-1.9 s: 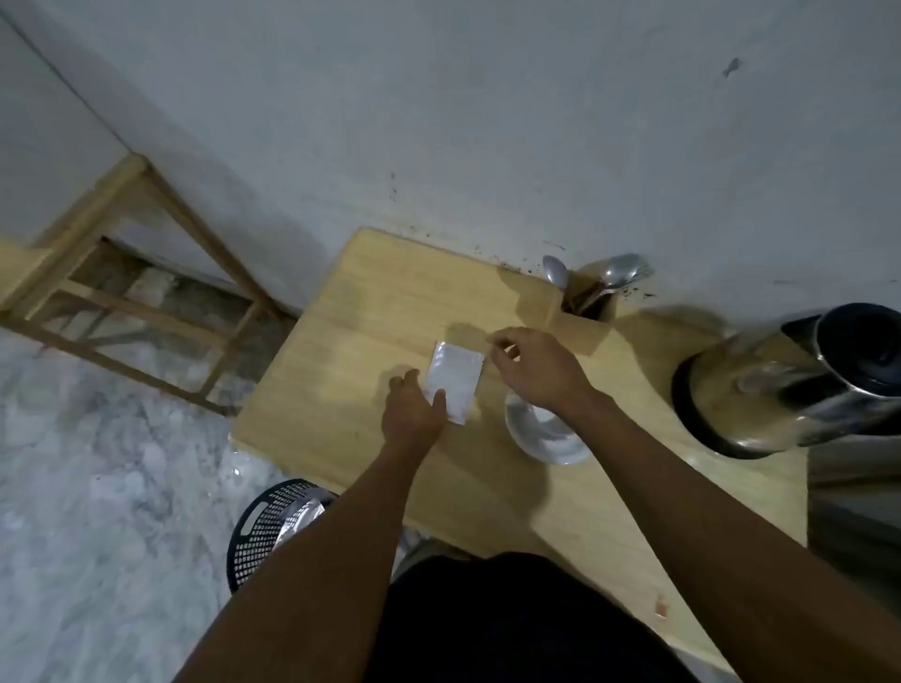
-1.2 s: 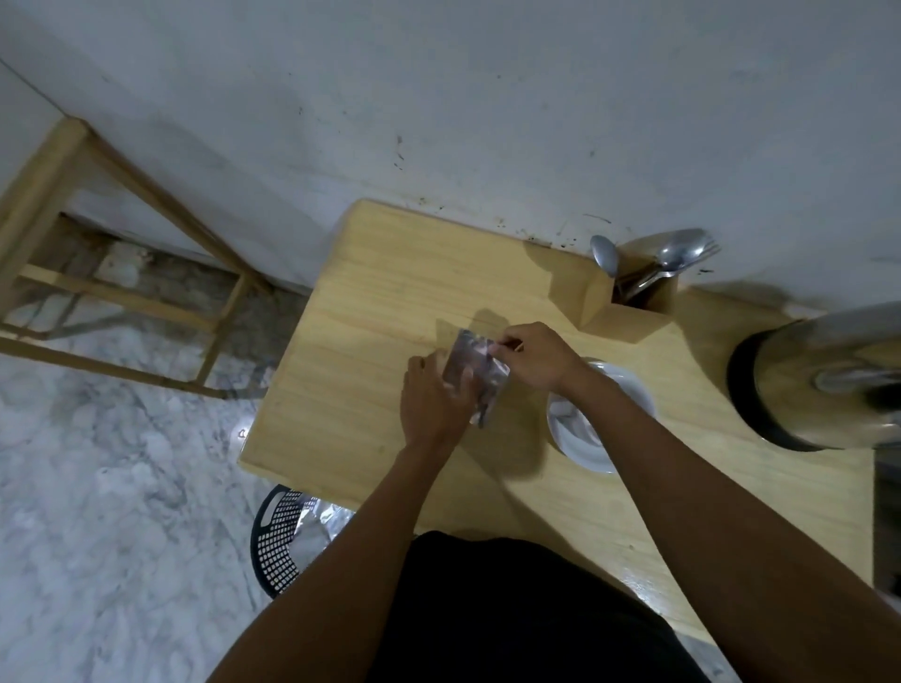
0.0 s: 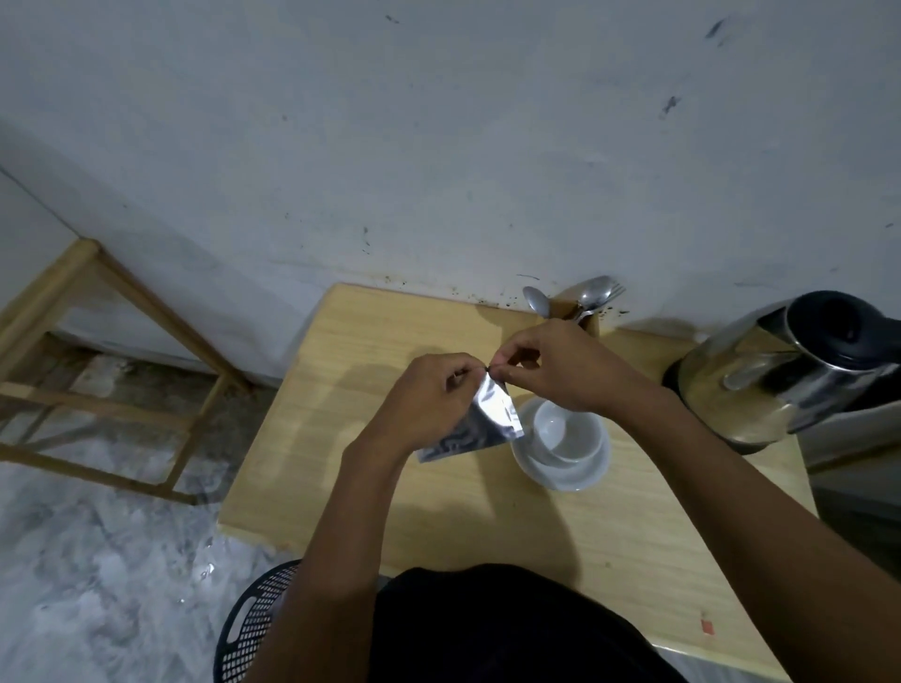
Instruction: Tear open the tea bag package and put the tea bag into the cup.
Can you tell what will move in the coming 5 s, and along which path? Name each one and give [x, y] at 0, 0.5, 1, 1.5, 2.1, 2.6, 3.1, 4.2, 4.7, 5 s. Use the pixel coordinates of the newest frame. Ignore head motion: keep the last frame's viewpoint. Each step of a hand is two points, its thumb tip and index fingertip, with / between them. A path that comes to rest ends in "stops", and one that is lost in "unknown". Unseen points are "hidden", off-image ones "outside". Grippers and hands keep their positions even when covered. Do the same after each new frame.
silver foil tea packet: [476, 418] [480, 417] [493, 414] [491, 415] [494, 421] [486, 419] [490, 427] [481, 421] [455, 401] [425, 397]
narrow foil packet strip: hidden hidden hidden hidden hidden hidden hidden [505, 391] [511, 366] [554, 385]
left hand: [479, 371]/[492, 382] [480, 354]/[493, 368] [490, 351]/[499, 371] [488, 339]/[501, 366] [497, 347]/[508, 374] [504, 375]/[505, 396] [498, 385]/[518, 394] [499, 375]/[515, 386] [465, 356]/[471, 369] [419, 358]/[433, 364]
right hand: [491, 372]/[492, 373] [494, 357]/[495, 359] [500, 355]/[500, 357] [510, 342]/[508, 345] [516, 367]/[514, 366] [509, 358]/[508, 358] [521, 375]/[518, 368] [517, 376]/[515, 377] [535, 373]/[531, 371] [571, 366]/[563, 374]

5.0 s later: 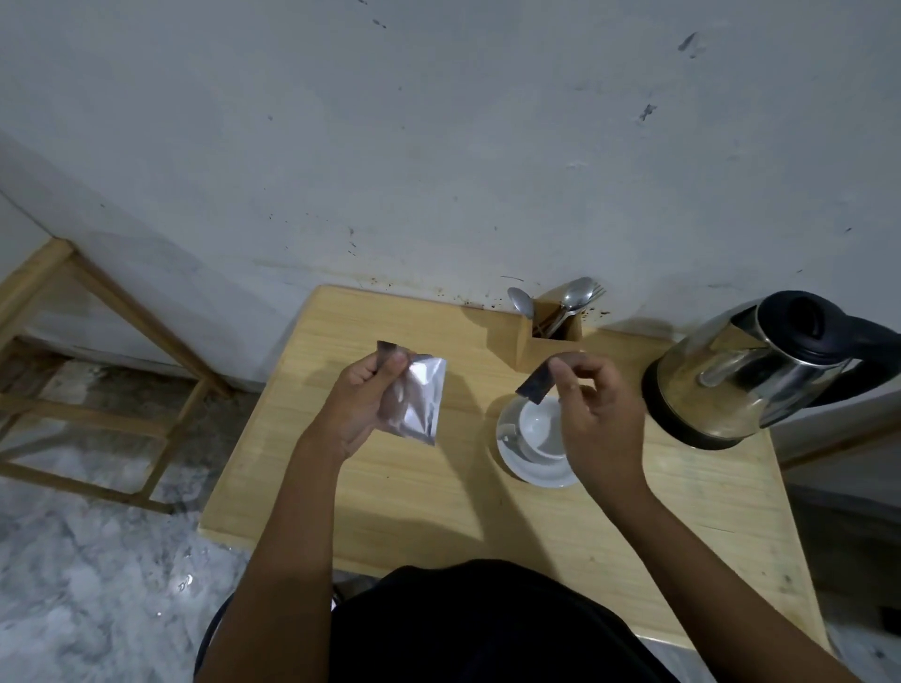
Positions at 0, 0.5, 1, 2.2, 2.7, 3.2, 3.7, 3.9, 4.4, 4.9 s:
silver foil tea packet: [412, 396] [392, 411] [446, 409] [573, 425] [572, 394] [570, 402] [560, 404] stops
narrow foil packet strip: [539, 380] [455, 421] hidden [453, 413] stops
left hand: [406, 356]/[420, 363] [389, 377]/[399, 379] [441, 374]/[452, 379] [545, 415]/[552, 400] [535, 397]/[540, 401] [536, 407]/[538, 410] [543, 404]/[524, 418] [553, 411]/[545, 427] [570, 409]/[559, 412] [555, 408]/[542, 417]
right hand: [555, 362]/[548, 370] [454, 402]/[459, 415] [477, 424]/[468, 428] [608, 443]/[602, 431] [607, 405]/[598, 398] [606, 403]/[601, 396] [590, 417]/[585, 407] [596, 413]/[592, 405] [588, 411]/[585, 408] [586, 415]/[580, 410]

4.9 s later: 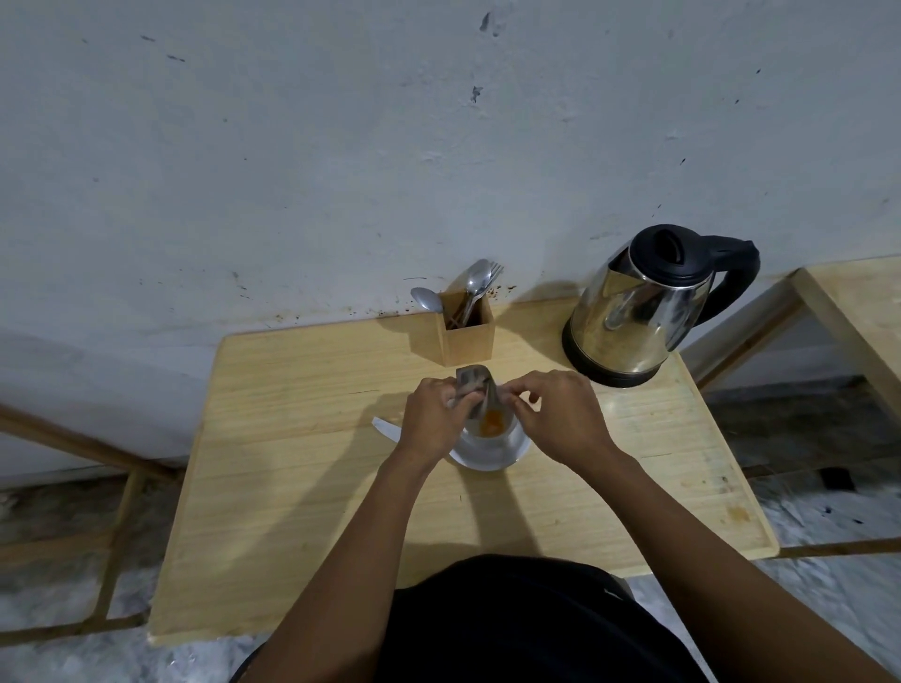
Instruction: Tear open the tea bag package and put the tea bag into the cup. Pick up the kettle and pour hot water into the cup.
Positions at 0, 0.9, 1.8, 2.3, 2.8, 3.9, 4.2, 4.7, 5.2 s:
silver foil tea packet: [480, 390] [487, 389] [465, 393] [421, 402] [391, 426] stops
left hand: [480, 392]/[473, 404] [484, 389]/[469, 404] [457, 401]/[456, 422] [410, 415]/[411, 432] [396, 442]/[378, 415] [454, 411]/[453, 414] stops
right hand: [508, 390]/[502, 388] [515, 375]/[510, 376] [512, 402]/[499, 393] [472, 395]/[468, 395] [465, 433]/[482, 385] [713, 298]/[721, 280] [730, 249]/[725, 240] [707, 221]/[712, 270] [701, 236]/[748, 266]

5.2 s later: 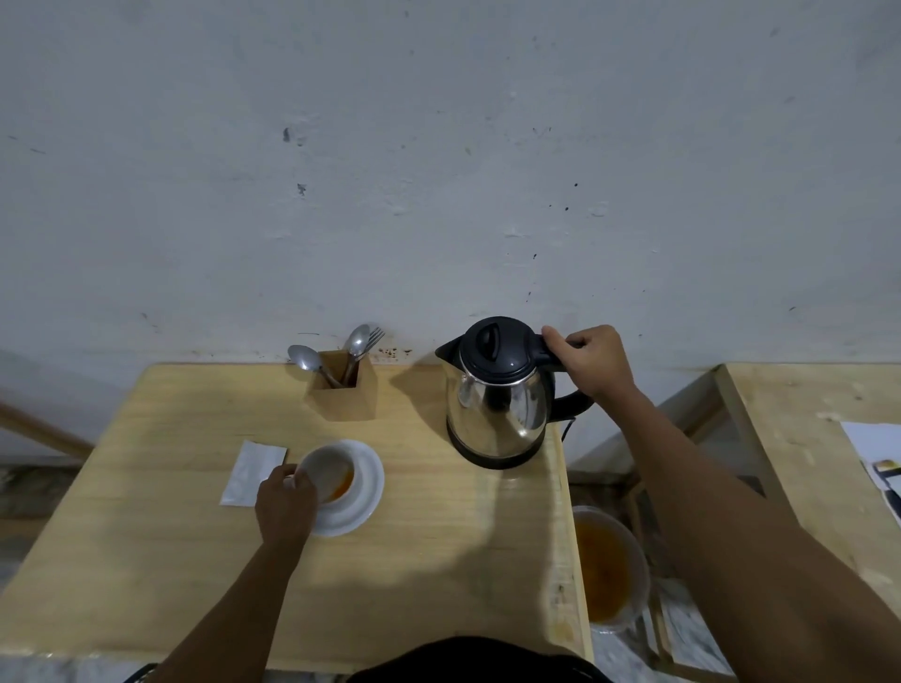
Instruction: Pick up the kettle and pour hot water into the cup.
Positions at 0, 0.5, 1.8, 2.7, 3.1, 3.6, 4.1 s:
steel electric kettle with black handle: [498, 393] [479, 379] [422, 449] [435, 445] [435, 437] [438, 440] [438, 432]
right hand: [541, 331]/[582, 368] [509, 306]/[554, 347] [320, 396]/[385, 381] [317, 404]/[368, 374] [314, 401]/[369, 367] [313, 405]/[365, 368] [308, 398]/[360, 356]

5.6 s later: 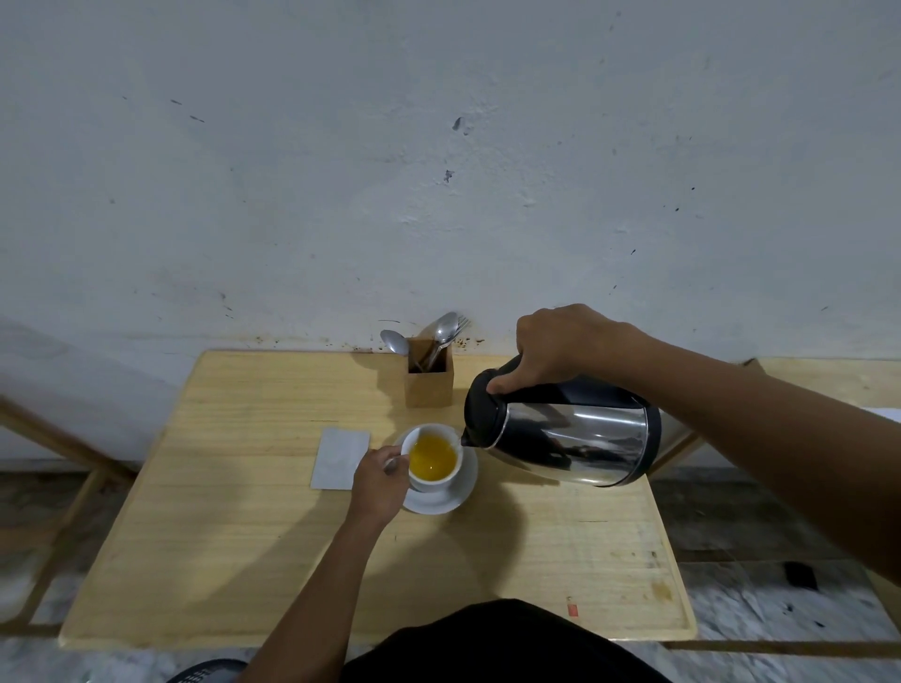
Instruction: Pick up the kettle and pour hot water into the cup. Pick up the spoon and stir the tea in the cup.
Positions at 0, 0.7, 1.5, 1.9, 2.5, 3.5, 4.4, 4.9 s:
steel electric kettle with black handle: [563, 428] [573, 393] [580, 376] [579, 377] [581, 376] [595, 375] stops
metal spoon: [404, 351] [404, 351] [404, 351] [404, 351] [404, 351] [408, 351] [471, 317] [489, 422]
right hand: [487, 384]/[538, 353] [627, 324]/[665, 363] [654, 321]/[667, 359] [658, 317]/[664, 357] [667, 318]/[662, 321] [423, 357]/[425, 365] [464, 313]/[463, 314] [489, 433]/[479, 425]

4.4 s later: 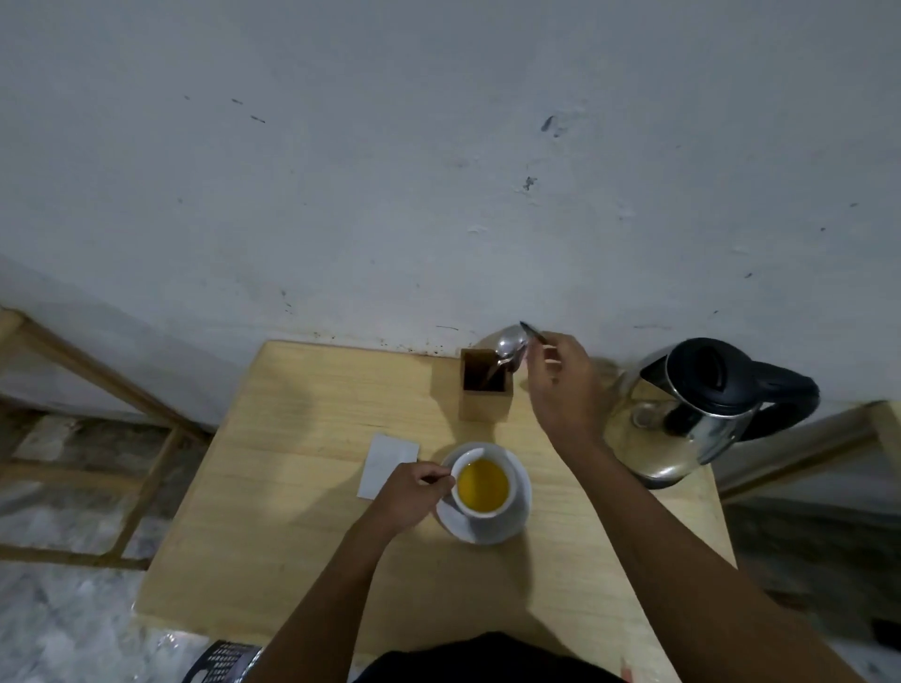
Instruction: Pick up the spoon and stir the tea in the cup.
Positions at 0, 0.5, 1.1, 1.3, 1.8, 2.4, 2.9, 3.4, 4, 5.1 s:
metal spoon: [541, 339] [550, 458] [515, 497] [508, 502] [501, 477] [496, 479] [496, 483] [491, 472] [496, 479] [526, 485]
right hand: [535, 341]/[533, 339] [550, 478]/[540, 466] [540, 518]/[538, 503] [540, 517]/[537, 509] [520, 470]/[520, 473] [512, 460]/[517, 455] [508, 458]/[513, 452] [498, 464]/[507, 458] [507, 477]/[511, 481] [553, 540]/[549, 512]

